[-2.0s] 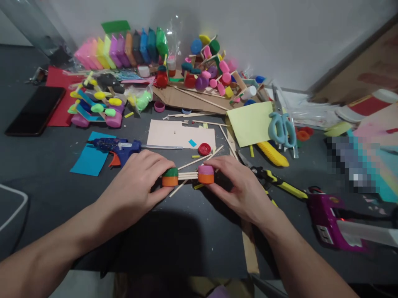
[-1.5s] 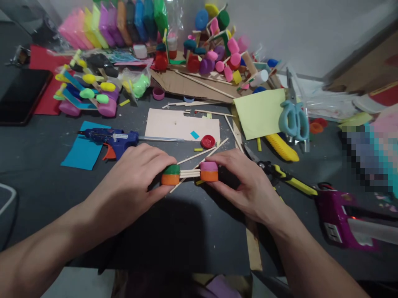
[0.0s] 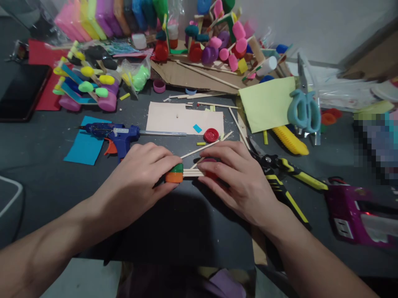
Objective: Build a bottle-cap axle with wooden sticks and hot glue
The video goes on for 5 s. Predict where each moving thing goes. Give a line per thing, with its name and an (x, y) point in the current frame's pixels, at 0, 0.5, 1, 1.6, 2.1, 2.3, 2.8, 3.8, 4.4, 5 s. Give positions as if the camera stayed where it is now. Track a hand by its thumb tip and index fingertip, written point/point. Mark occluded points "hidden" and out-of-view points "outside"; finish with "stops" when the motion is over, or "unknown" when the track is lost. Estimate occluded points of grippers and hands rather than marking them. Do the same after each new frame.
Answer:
right hand: (200, 177)/(197, 171) (200, 174)/(193, 173) (198, 172)/(193, 172) (197, 181)/(200, 159) (207, 173)/(206, 161) (208, 177)/(206, 164) (208, 179)/(205, 165) stops

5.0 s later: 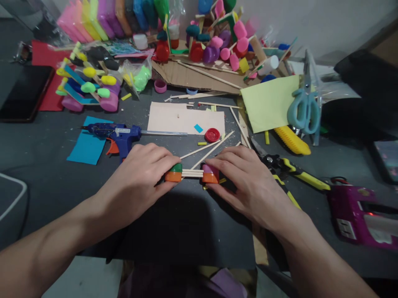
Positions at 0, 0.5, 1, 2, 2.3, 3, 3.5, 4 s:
green and orange bottle-cap wheel with wooden sticks: (174, 173) (174, 173) (174, 173) (175, 173) (175, 172) (175, 170) (183, 170) (193, 182)
left hand: (175, 177)/(180, 167) (174, 177)/(179, 166) (175, 177)/(179, 165) (176, 177)/(180, 167) (175, 177)/(180, 165) (176, 175)/(180, 163) (182, 181)/(183, 159) (193, 200)/(193, 168)
right hand: (208, 179)/(204, 166) (208, 180)/(205, 166) (209, 180)/(206, 167) (210, 180)/(204, 167) (209, 180)/(207, 164) (213, 175)/(211, 166) (213, 177)/(211, 167) (209, 217)/(216, 168)

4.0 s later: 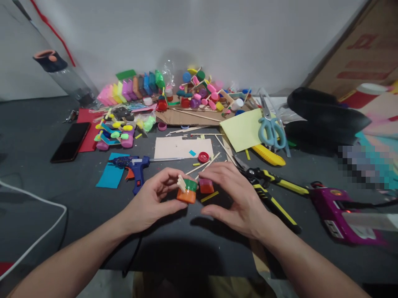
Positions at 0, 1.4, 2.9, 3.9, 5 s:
green and orange bottle-cap wheel with wooden sticks: (187, 191) (174, 189) (74, 163) (146, 157) (149, 157)
blue hot glue gun: (134, 165) (134, 165) (192, 142) (240, 155) (235, 163)
left hand: (187, 204)/(186, 182) (169, 199)/(176, 176) (104, 172)/(28, 154) (151, 166)/(134, 146) (151, 166)/(142, 146)
right hand: (198, 212)/(199, 179) (210, 183)/(202, 166) (198, 164)/(203, 162) (239, 184)/(235, 175) (242, 184)/(228, 185)

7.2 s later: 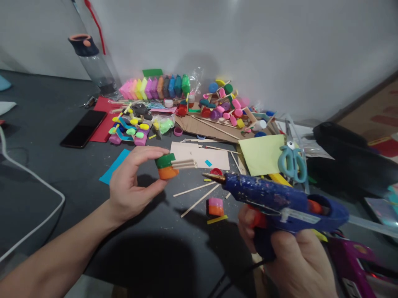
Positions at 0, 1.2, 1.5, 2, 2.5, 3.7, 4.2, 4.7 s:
green and orange bottle-cap wheel with wooden sticks: (167, 166) (165, 173) (167, 179) (182, 190) (186, 194) (188, 197) stops
pink and orange bottle-cap wheel: (216, 207) (216, 207) (216, 207) (228, 205) (242, 201) (236, 208) (230, 207) (229, 209)
blue hot glue gun: (280, 207) (155, 173) (141, 163) stops
left hand: (166, 173)/(165, 154) (164, 183)/(158, 161) (167, 187)/(163, 167) (178, 194)/(184, 180) (183, 196)/(191, 182) (184, 202)/(192, 186) (184, 204)/(193, 189) (185, 204)/(193, 190)
right hand: (263, 218)/(249, 226) (136, 166)/(138, 171) (201, 176)/(199, 170) (222, 210)/(221, 199) (235, 207)/(235, 190) (237, 218)/(228, 190) (233, 216)/(225, 198) (231, 216)/(224, 201)

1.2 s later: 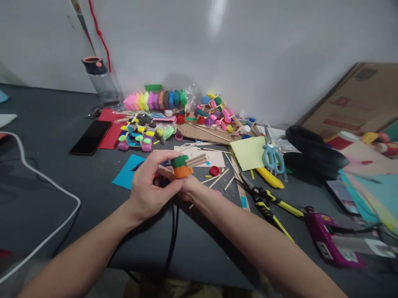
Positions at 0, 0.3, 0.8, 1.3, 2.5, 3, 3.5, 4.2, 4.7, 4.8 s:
green and orange bottle-cap wheel with wooden sticks: (182, 166) (185, 170) (195, 180) (196, 186) (197, 188) (197, 189) (197, 190) (197, 190) stops
pink and orange bottle-cap wheel: (218, 198) (218, 198) (229, 193) (239, 188) (235, 193) (230, 194) (229, 196) (228, 197) (221, 196) (221, 196)
blue hot glue gun: (159, 176) (145, 167) stops
left hand: (180, 176)/(179, 156) (184, 178)/(183, 160) (191, 185)/(196, 172) (193, 188)/(198, 176) (194, 192)/(199, 179) (194, 194)/(200, 182) (194, 195)/(200, 182) (194, 195)/(199, 183) (195, 193)/(197, 185) (195, 194)/(196, 187)
right hand: (150, 167)/(149, 171) (206, 170)/(203, 166) (224, 196)/(223, 187) (234, 192)/(233, 178) (237, 200)/(228, 179) (233, 200)/(226, 186) (232, 200)/(226, 188) (230, 202)/(226, 191) (224, 201)/(219, 194) (222, 201)/(219, 193)

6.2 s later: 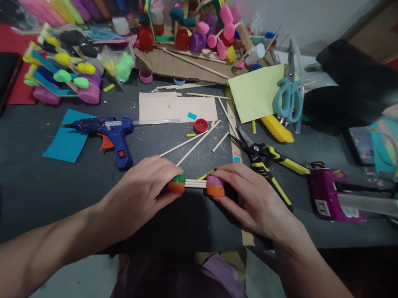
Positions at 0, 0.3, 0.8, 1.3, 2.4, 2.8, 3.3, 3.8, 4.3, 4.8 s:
green and orange bottle-cap wheel with wooden sticks: (177, 184) (176, 183) (177, 184) (177, 183) (195, 184) stops
left hand: (181, 186)/(181, 180) (180, 186)/(183, 178) (181, 187)/(183, 179) (180, 188)/(183, 178) (196, 183)/(196, 181) (198, 184)/(199, 183) stops

